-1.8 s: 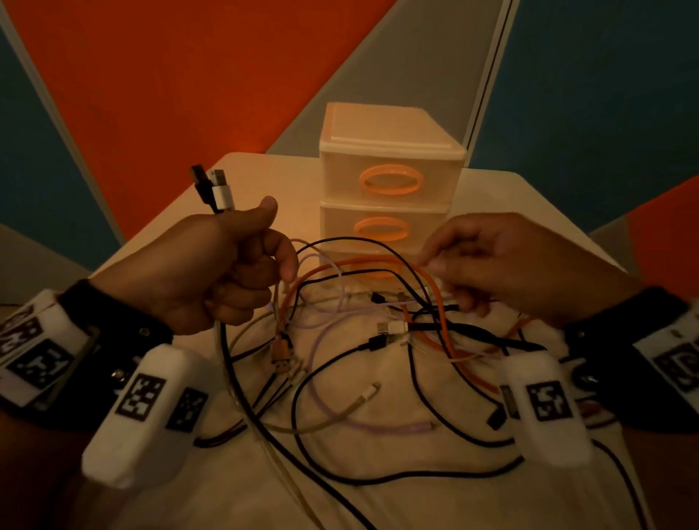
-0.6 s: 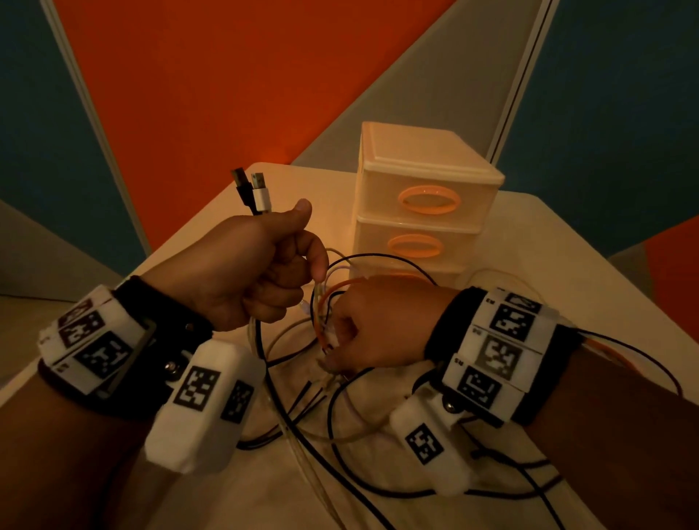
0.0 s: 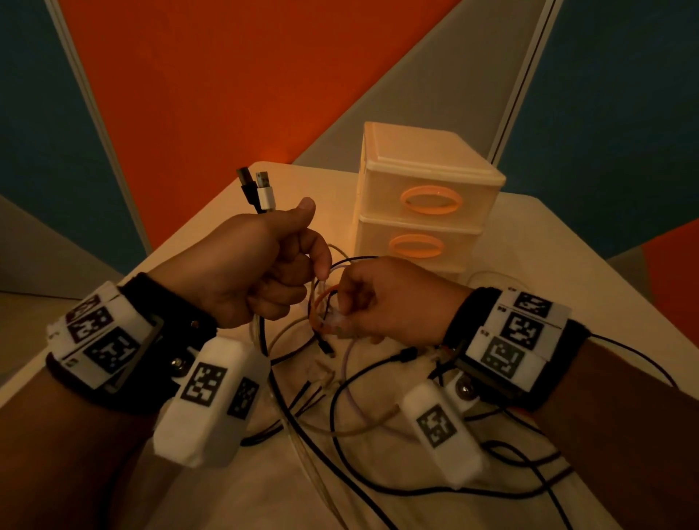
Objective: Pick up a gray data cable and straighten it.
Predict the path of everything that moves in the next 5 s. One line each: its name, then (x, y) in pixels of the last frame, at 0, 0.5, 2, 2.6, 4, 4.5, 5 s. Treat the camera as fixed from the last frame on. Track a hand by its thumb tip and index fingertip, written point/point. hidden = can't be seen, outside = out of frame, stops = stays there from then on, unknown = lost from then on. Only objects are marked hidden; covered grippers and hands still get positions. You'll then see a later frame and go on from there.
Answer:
bunch of black and white cables: (263, 348) (265, 349) (328, 369) (298, 321) (340, 320) (339, 330) (366, 332)
dark gray data cable: (382, 491) (382, 491) (383, 388) (379, 288) (383, 305) (400, 312) (380, 293)
tangle of orange, black and pale cables: (325, 297) (497, 344) stops
left hand: (317, 200)/(326, 270) (321, 201)/(326, 273) (383, 255)/(394, 297) (278, 182)/(292, 216) (329, 213)/(344, 248) (351, 218)/(350, 251) (382, 232)/(375, 266)
right hand: (335, 326)/(342, 313) (400, 334)/(380, 341) (379, 271)/(408, 256) (423, 327)/(440, 357) (415, 323)/(403, 346) (446, 300)/(464, 328) (408, 248)/(401, 255)

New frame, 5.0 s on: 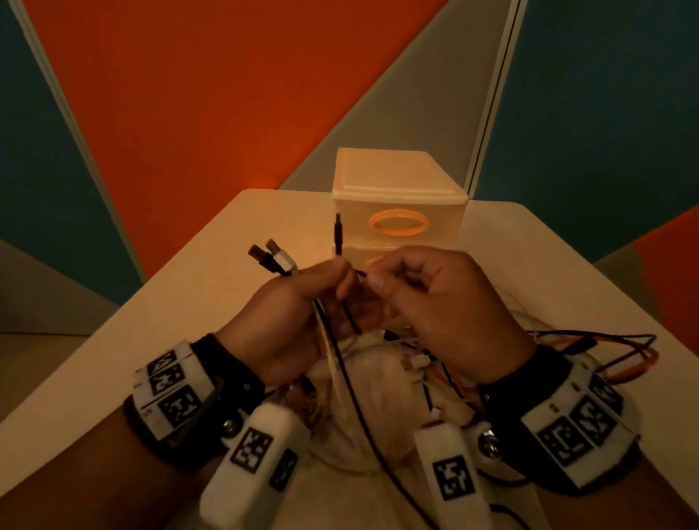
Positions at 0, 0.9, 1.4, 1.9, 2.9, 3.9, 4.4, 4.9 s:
bunch of black and white cables: (336, 361) (329, 358) (331, 367) (343, 367) (323, 366) (346, 368) (323, 356) (305, 351)
dark gray data cable: (352, 319) (364, 325) (378, 334) (355, 309) (349, 329) (356, 325) (345, 293) (325, 311)
left hand: (348, 260)/(341, 295) (307, 235)/(306, 272) (342, 260)/(330, 297) (327, 250)/(328, 285) (311, 242)/(299, 276) (326, 256)/(331, 291) (278, 229)/(286, 256) (275, 225)/(271, 253)
right hand: (373, 274)/(367, 281) (398, 326)/(395, 348) (422, 307)/(441, 327) (380, 320)/(377, 325) (396, 328)/(437, 355) (389, 342)/(368, 328) (398, 324)/(378, 333) (408, 337)/(411, 358)

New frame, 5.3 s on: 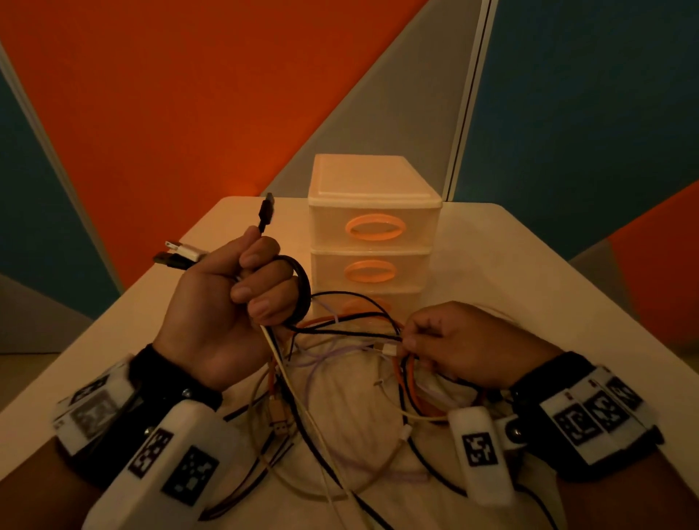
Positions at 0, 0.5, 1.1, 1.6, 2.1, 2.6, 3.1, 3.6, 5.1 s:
bunch of black and white cables: (280, 366) (330, 384) (320, 379) (302, 369) (292, 369) (327, 403) (326, 379) (317, 377) (299, 375)
dark gray data cable: (306, 311) (356, 337) (332, 315) (316, 304) (303, 295) (363, 374) (342, 312) (332, 306) (314, 289)
left hand: (268, 237)/(259, 267) (337, 280)/(332, 318) (283, 252)/(284, 290) (265, 243)/(261, 277) (255, 235)/(249, 269) (364, 315)/(336, 346) (295, 258)/(292, 297) (281, 250)/(277, 289) (255, 234)/(253, 274)
right hand: (402, 340)/(403, 357) (375, 307)/(373, 308) (375, 355)/(380, 369) (388, 351)/(385, 368) (398, 333)/(396, 350) (402, 279)/(400, 291) (360, 335)/(397, 366) (362, 346)/(392, 380) (336, 349)/(346, 359)

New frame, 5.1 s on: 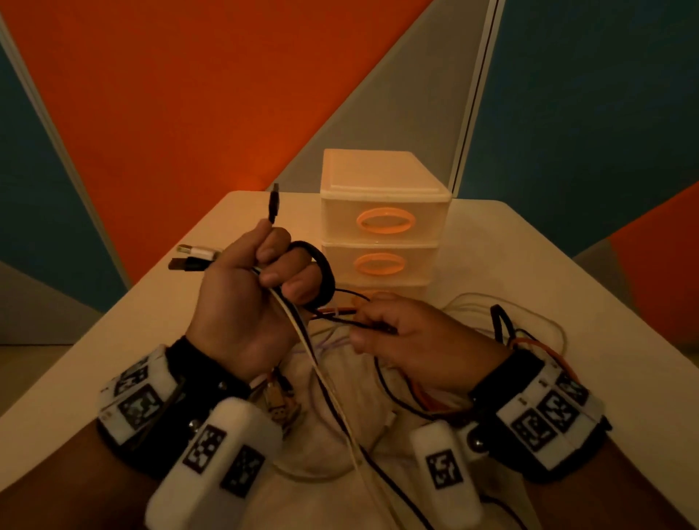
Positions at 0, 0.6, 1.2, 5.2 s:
bunch of black and white cables: (312, 361) (334, 382) (317, 357) hidden
dark gray data cable: (327, 279) (358, 339) (321, 284) hidden
left hand: (270, 224)/(270, 262) (359, 288)/(342, 320) (278, 227)/(282, 262) unknown
right hand: (346, 337)/(355, 348) (383, 278)/(388, 277) (354, 338)/(354, 358) unknown

